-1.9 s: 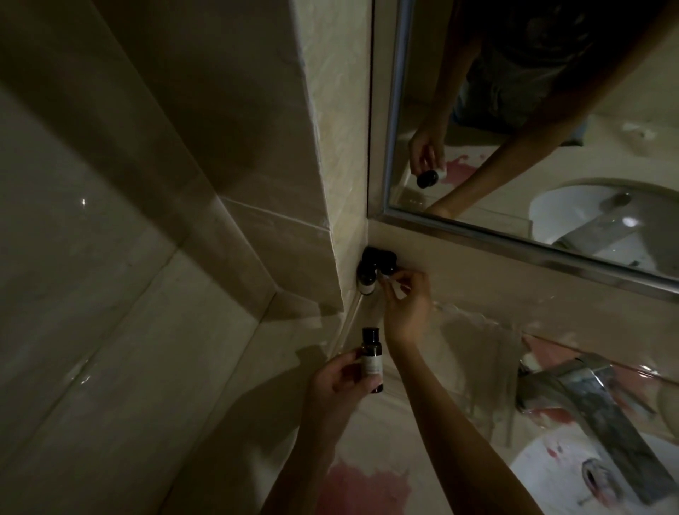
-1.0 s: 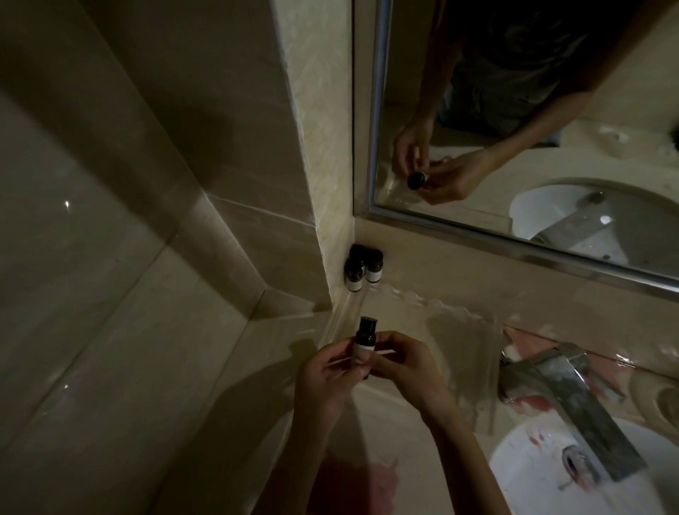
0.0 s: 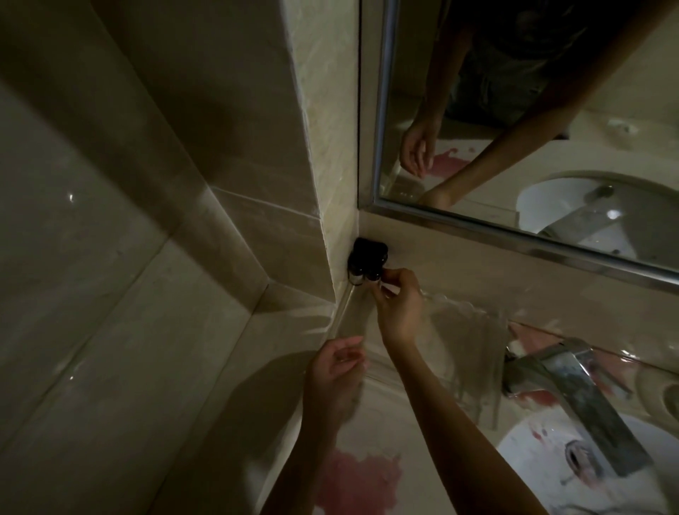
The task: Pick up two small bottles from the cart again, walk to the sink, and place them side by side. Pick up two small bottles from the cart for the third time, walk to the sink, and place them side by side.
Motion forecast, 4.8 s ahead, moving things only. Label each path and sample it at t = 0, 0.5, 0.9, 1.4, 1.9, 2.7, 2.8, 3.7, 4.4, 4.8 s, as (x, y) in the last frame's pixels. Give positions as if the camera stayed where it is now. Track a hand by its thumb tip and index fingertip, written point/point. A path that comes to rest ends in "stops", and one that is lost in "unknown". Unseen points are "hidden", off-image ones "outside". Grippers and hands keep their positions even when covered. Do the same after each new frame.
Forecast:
left hand: (366, 364)/(361, 342) (379, 379)/(373, 355) (395, 459)/(397, 439) outside outside unknown
right hand: (374, 281)/(382, 277) (390, 311)/(402, 305) (455, 433)/(465, 430) outside outside unknown

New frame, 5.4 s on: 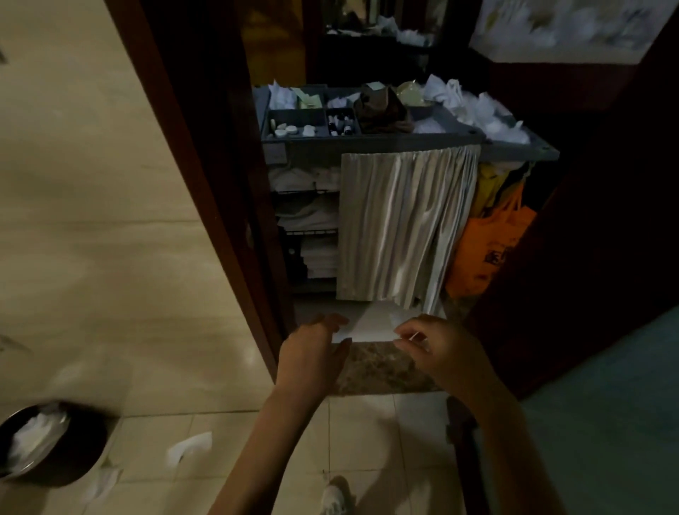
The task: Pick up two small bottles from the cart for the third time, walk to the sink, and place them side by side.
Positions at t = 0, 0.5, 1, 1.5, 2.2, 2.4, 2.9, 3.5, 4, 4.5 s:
small dark bottle with beige label: hidden hidden hidden (331, 120) (331, 120) (331, 120) (331, 120) (331, 120) (329, 102) (328, 107)
left hand: (349, 334)/(349, 311) (334, 276)/(335, 260) (358, 171)/(356, 165) (361, 145)/(358, 138) (324, 114)/(322, 109) (320, 112)/(319, 105) (321, 111)/(322, 104) (318, 112)/(319, 102) (319, 106)/(320, 101) (325, 104)/(326, 105)
right hand: (394, 340)/(396, 336) (371, 271)/(373, 268) (378, 164)/(376, 165) (379, 135)/(374, 135) (340, 102)/(337, 102) (335, 106)/(335, 103) (329, 111)/(334, 109) (333, 110)/(333, 109) (324, 92)/(326, 92) (320, 89)/(327, 96)

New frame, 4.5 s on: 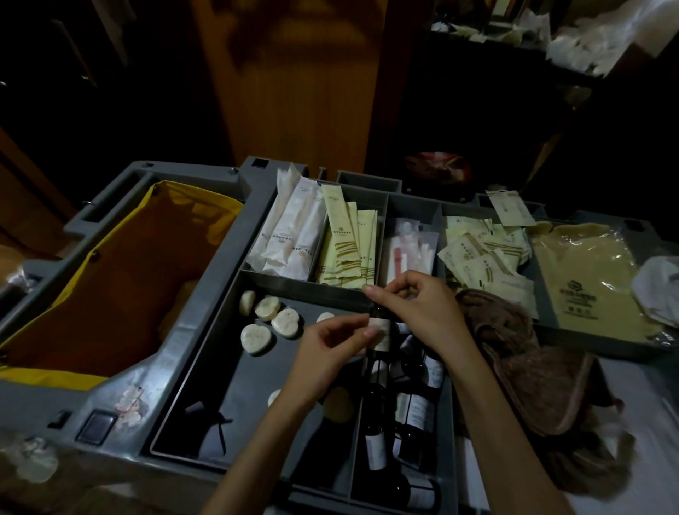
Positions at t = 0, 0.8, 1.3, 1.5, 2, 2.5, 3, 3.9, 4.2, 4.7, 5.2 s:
small dark bottle with beige label: (379, 331) (372, 336) (373, 336) (374, 337) (374, 337) (376, 336) (374, 337) (403, 336) (470, 357) outside outside
small dark bottle with white label: (433, 368) (433, 368) (433, 368) (420, 365) (417, 359) (411, 364) (413, 364) (441, 342) (517, 373) outside hidden
left hand: (371, 330)/(374, 318) (373, 341)/(369, 323) (375, 342)/(371, 323) (374, 342)/(371, 322) (373, 343)/(370, 321) (377, 340)/(372, 321) (375, 341)/(370, 321) (403, 345)/(402, 325) (472, 372)/(472, 345) outside unknown
right hand: (366, 286)/(384, 294) (407, 308)/(405, 303) (429, 348)/(428, 316) (419, 355)/(424, 322) (407, 338)/(428, 318) (396, 364)/(407, 348) (404, 359)/(408, 344) (428, 343)/(431, 327) (505, 377)/(497, 349) outside unknown

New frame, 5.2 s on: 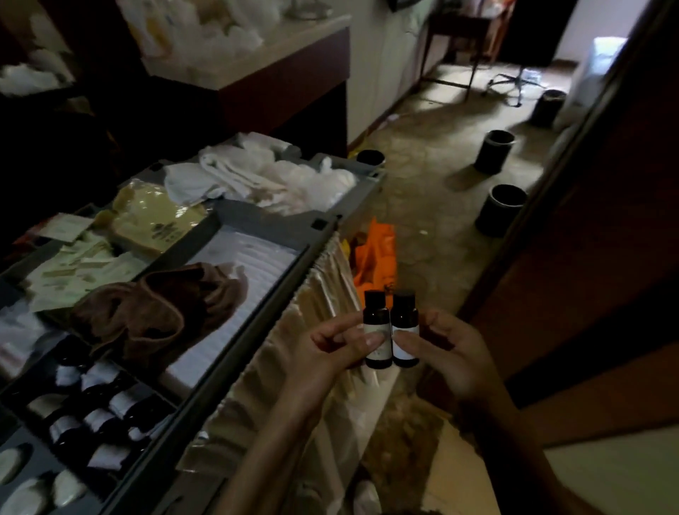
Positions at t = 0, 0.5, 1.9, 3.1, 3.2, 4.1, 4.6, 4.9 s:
small dark bottle with beige label: (377, 330) (574, 370) hidden hidden hidden hidden hidden hidden
small dark bottle with white label: (404, 329) (615, 385) hidden hidden hidden hidden hidden hidden
left hand: (375, 342)/(377, 314) (572, 378)/(572, 355) unknown
right hand: (400, 339)/(394, 324) (618, 393)/(607, 380) unknown

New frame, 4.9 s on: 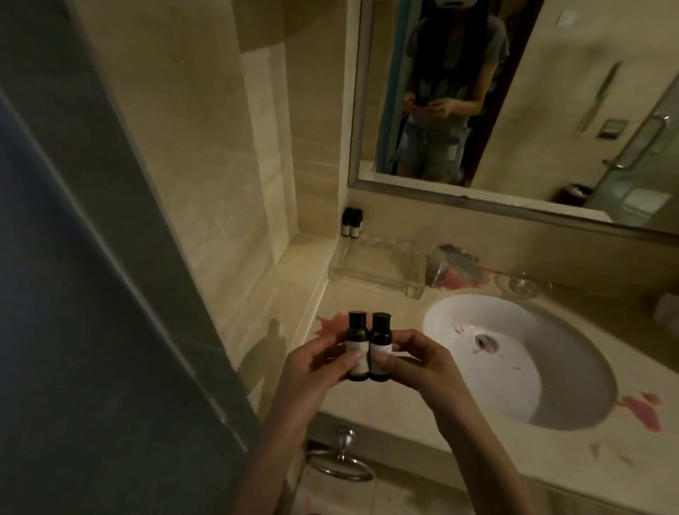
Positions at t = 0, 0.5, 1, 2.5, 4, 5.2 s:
small dark bottle with beige label: (358, 346) (356, 277) (359, 233) (361, 236) (367, 225) (364, 228)
small dark bottle with white label: (380, 347) (374, 281) (379, 228) (367, 218) stops
left hand: (358, 355)/(358, 334) (359, 281)/(359, 272) (361, 237)/(359, 231) (362, 242)/(361, 233) (367, 238)/(367, 237) (363, 245)/(364, 237)
right hand: (376, 358)/(379, 346) (372, 287)/(373, 281) (376, 234)/(377, 230) (372, 222)/(376, 223) (366, 231)/(370, 227) (376, 236)/(379, 235)

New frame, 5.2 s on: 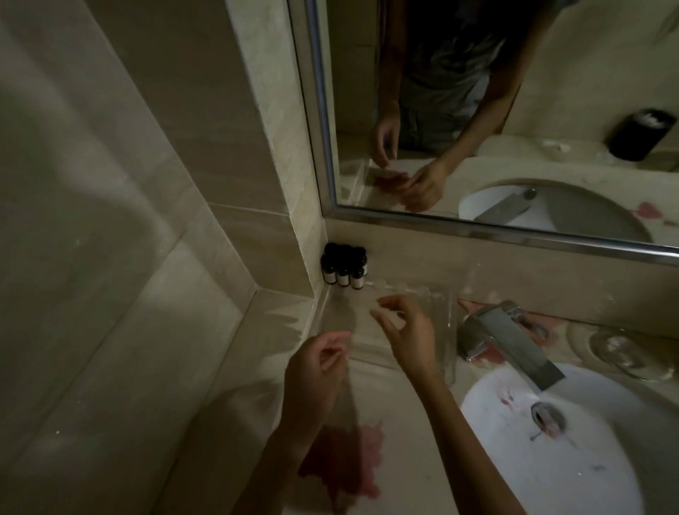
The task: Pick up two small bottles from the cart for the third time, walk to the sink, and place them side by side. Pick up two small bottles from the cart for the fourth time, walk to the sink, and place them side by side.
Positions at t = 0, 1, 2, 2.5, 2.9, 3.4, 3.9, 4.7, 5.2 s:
left hand: (347, 351)/(348, 332) outside unknown
right hand: (371, 311)/(378, 304) outside outside unknown

